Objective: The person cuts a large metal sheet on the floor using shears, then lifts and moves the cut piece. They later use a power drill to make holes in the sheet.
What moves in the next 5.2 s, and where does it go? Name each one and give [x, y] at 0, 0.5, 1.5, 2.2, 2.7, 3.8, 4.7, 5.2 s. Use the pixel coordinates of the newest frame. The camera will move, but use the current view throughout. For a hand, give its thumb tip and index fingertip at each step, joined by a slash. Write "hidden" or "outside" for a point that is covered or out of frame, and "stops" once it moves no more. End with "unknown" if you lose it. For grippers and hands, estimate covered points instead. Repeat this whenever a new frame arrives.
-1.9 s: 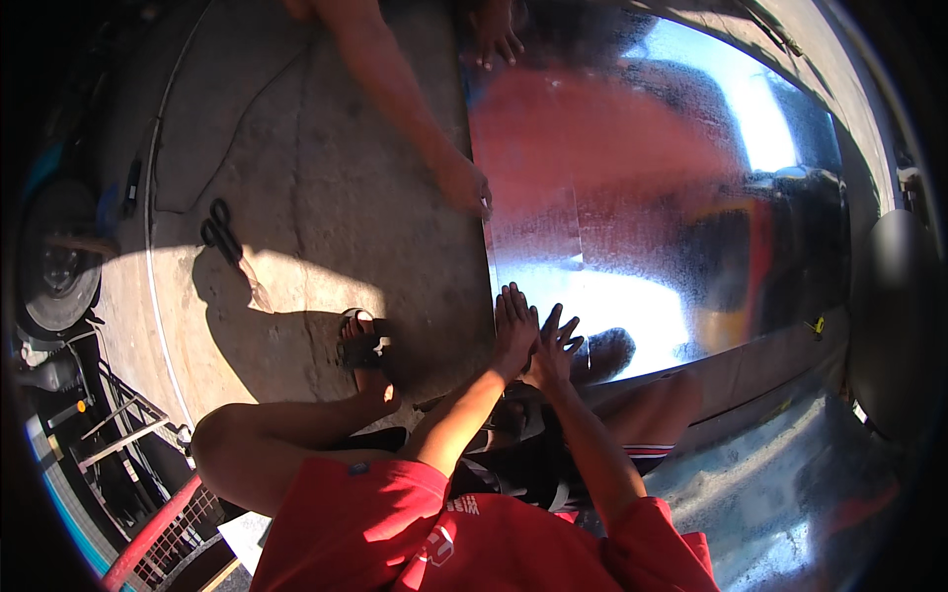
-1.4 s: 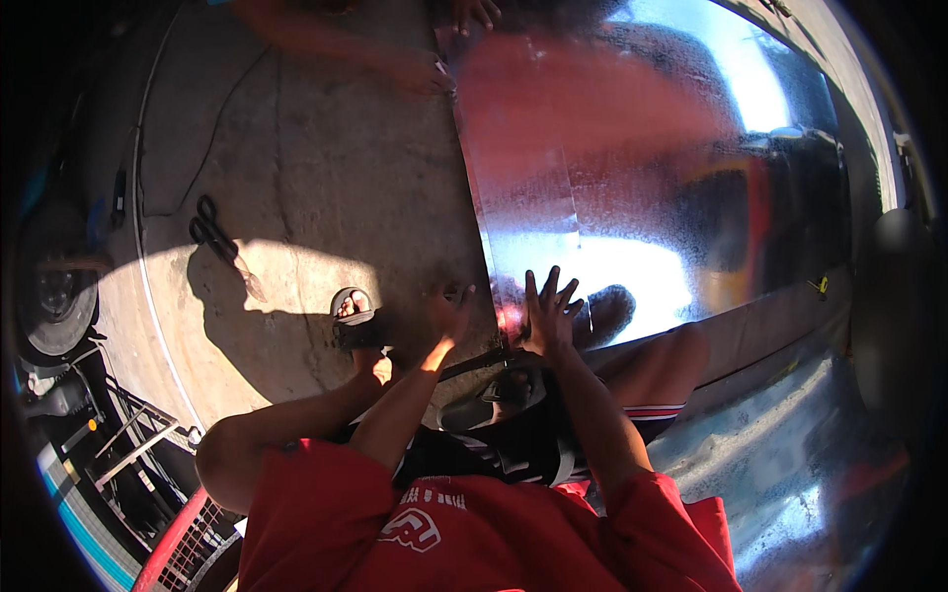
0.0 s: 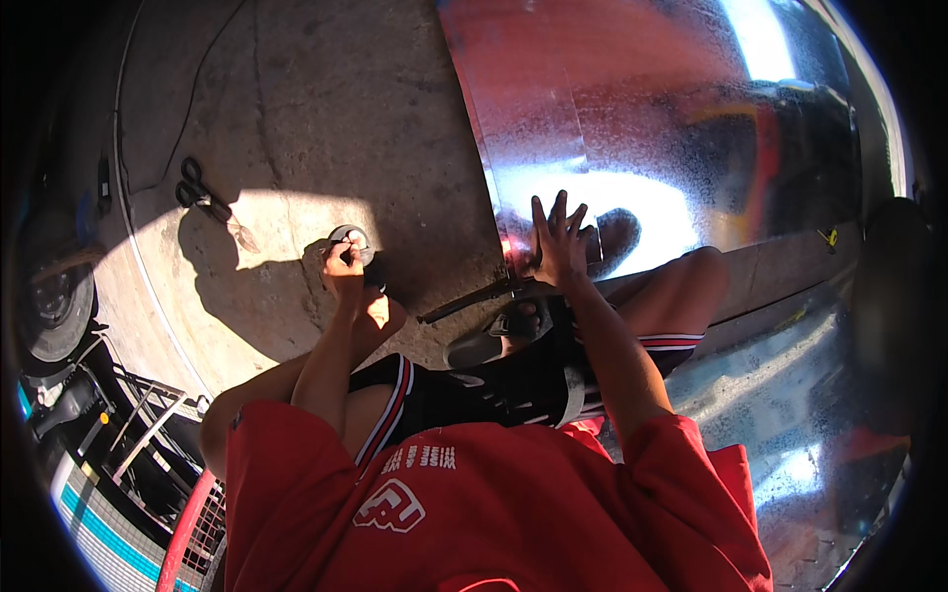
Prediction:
long shiny metal strip: [524, 111] [524, 111] [524, 111] [524, 111] [524, 111] [524, 111] outside hidden
left hand: [355, 246]/[349, 243] [359, 243]/[353, 239] [380, 234]/[370, 233] [381, 232]/[372, 231] [382, 233]/[371, 232] [416, 121]/[410, 86] [397, 142]/[389, 81] [127, 99]/[163, 50]
right hand: [529, 269]/[537, 199] [529, 272]/[538, 199] [525, 269]/[538, 196] [532, 252]/[535, 199] [528, 267]/[537, 198] [557, 217]/[596, 203] [553, 204]/[582, 169] [521, 239]/[542, 199]

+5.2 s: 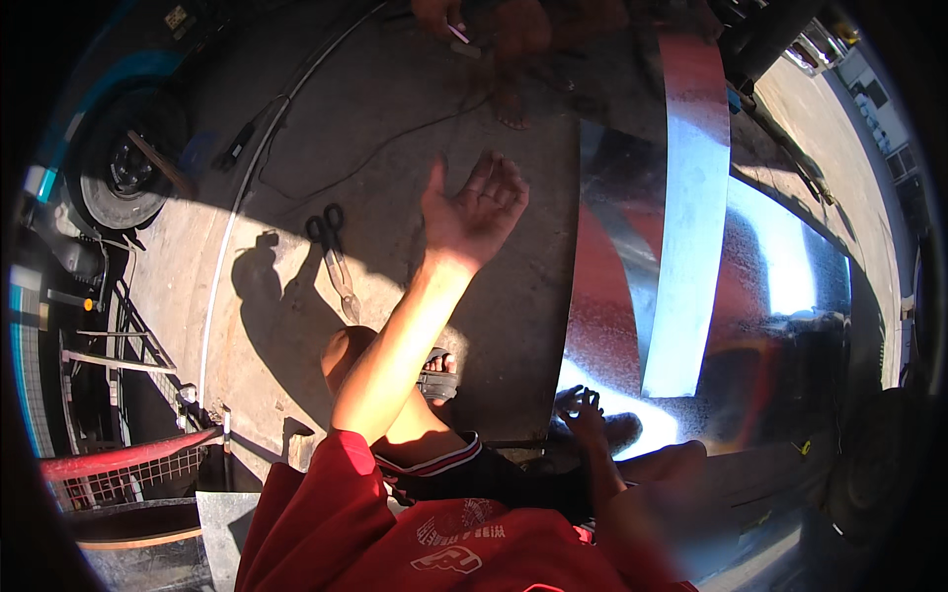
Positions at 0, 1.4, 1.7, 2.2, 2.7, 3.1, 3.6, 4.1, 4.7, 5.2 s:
long shiny metal strip: [693, 222] [693, 222] [693, 222] [693, 222] [693, 222] [693, 222] [693, 222] [632, 44] outside [227, 86]
left hand: [441, 154]/[490, 157] [277, 469]/[278, 478] [240, 368]/[246, 376] [220, 236]/[231, 249] [222, 274]/[228, 288] [197, 108]/[202, 119] [252, 25]/[254, 38] [256, 19]/[253, 30] outside outside
right hand: [556, 416]/[581, 391] [625, 507]/[638, 480] [644, 466]/[663, 443] [636, 343]/[654, 339] [407, 16]/[422, 32] [394, 5]/[417, 22] outside/[497, 59] unknown

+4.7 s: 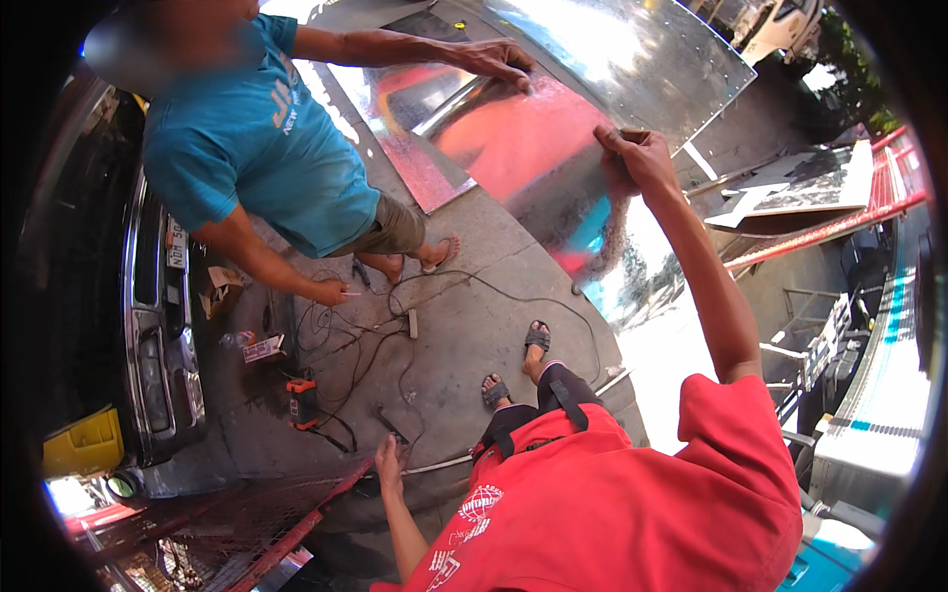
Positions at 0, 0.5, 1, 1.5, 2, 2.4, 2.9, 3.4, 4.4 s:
long shiny metal strip: [536, 166] [643, 250] [742, 328] [821, 323] [875, 342] [909, 308] [915, 290] [903, 270] [890, 205]
left hand: [390, 437]/[394, 435] [513, 223]/[542, 233] [654, 230]/[663, 239] [763, 271]/[764, 278] [855, 301]/[855, 307] [898, 270]/[897, 275] [907, 224]/[908, 229] [879, 200]/[882, 209] [874, 225]/[874, 239]
right hand: [598, 129]/[609, 154] [721, 225]/[719, 247] [807, 344]/[807, 369] [842, 395]/[848, 414] [855, 420]/[850, 425] [894, 365]/[888, 371] unknown

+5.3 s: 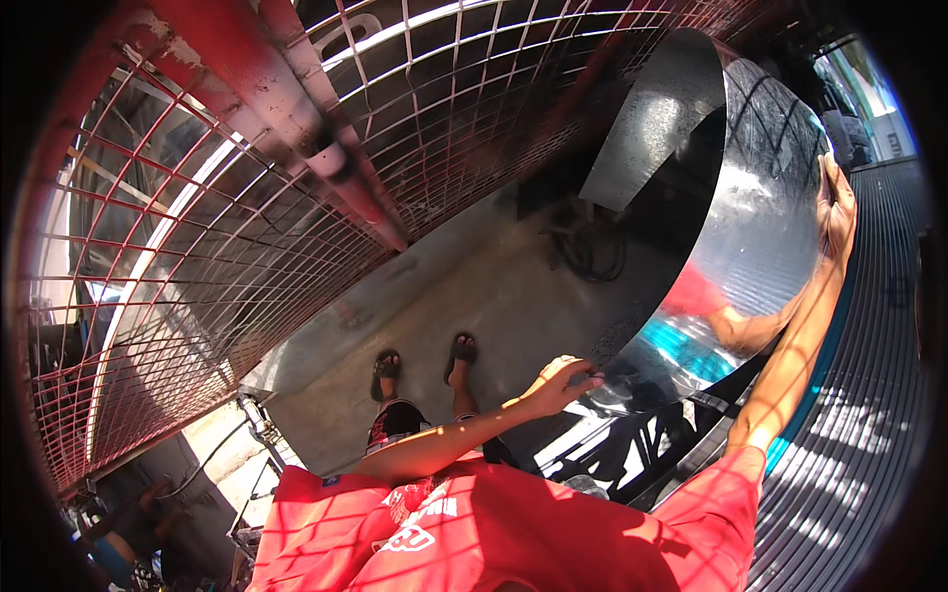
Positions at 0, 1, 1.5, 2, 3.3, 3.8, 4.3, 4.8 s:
long shiny metal strip: [755, 215] [505, 264] [357, 308] [353, 318] [394, 342] [422, 357] [426, 397] [418, 321]
left hand: [598, 385]/[594, 375] [355, 351]/[344, 336] [177, 440]/[150, 409] [187, 464]/[171, 442] [207, 463]/[200, 460] [208, 464]/[203, 460] [258, 431]/[262, 427] [306, 367]/[305, 366]
right hand: [834, 168]/[825, 152] [661, 226]/[652, 234] [420, 333]/[406, 344] [373, 349]/[373, 361] [451, 332]/[429, 320] [471, 319]/[469, 323] [512, 293]/[515, 307] [510, 238]/[510, 245]

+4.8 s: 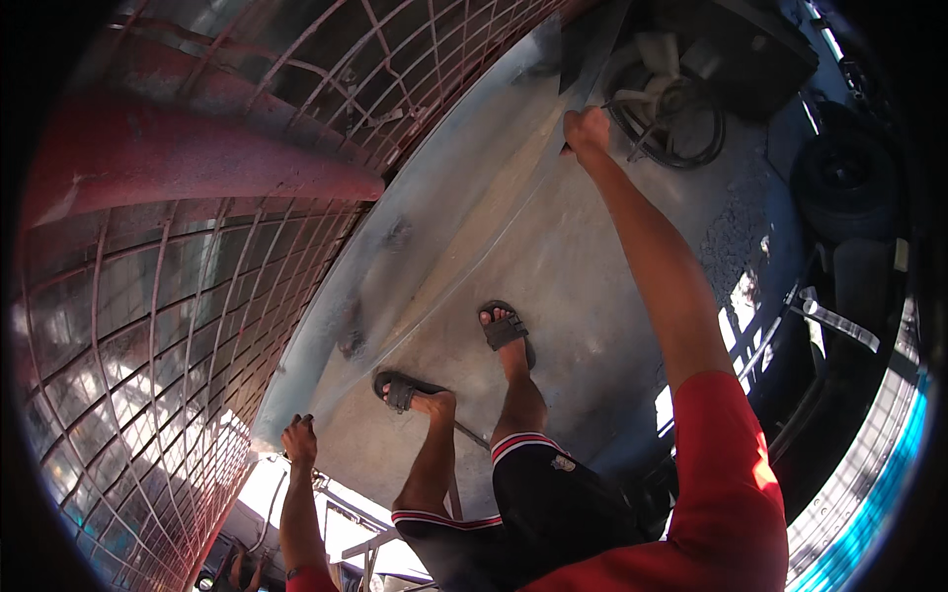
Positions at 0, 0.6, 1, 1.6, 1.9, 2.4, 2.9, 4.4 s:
long shiny metal strip: [444, 274] [384, 242] [384, 242] [384, 242] [384, 242] hidden hidden hidden
left hand: [310, 421]/[309, 418] [346, 373]/[372, 362] [310, 391]/[334, 374] [473, 574]/[476, 566] [504, 580]/[507, 571] outside outside [228, 554]/[235, 552]
right hand: [572, 114]/[571, 128] [502, 151]/[486, 170] [484, 173]/[472, 192] [513, 345]/[531, 325] [299, 414]/[312, 384] [225, 560]/[222, 544] [223, 546]/[223, 537] [167, 528]/[168, 524]

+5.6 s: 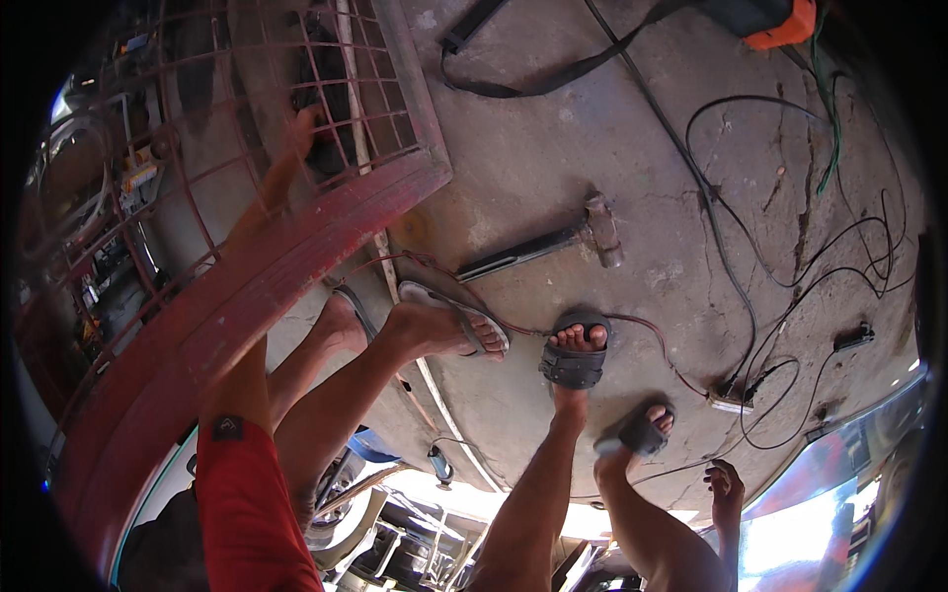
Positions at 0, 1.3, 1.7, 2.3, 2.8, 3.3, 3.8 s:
black corded power drill: [329, 107] [604, 536] [687, 494] [722, 337] stops
left hand: [344, 154]/[332, 153] [597, 566]/[595, 517] [601, 445]/[595, 457] [583, 248]/[545, 201] [537, 445]/[527, 434] [576, 544]/[577, 531] [464, 547]/[471, 540]
right hand: [714, 473]/[713, 463] [646, 504]/[616, 461] [734, 469]/[702, 449] [729, 315]/[763, 300] [701, 363]/[738, 322] [658, 487]/[672, 468] [511, 515]/[522, 499]

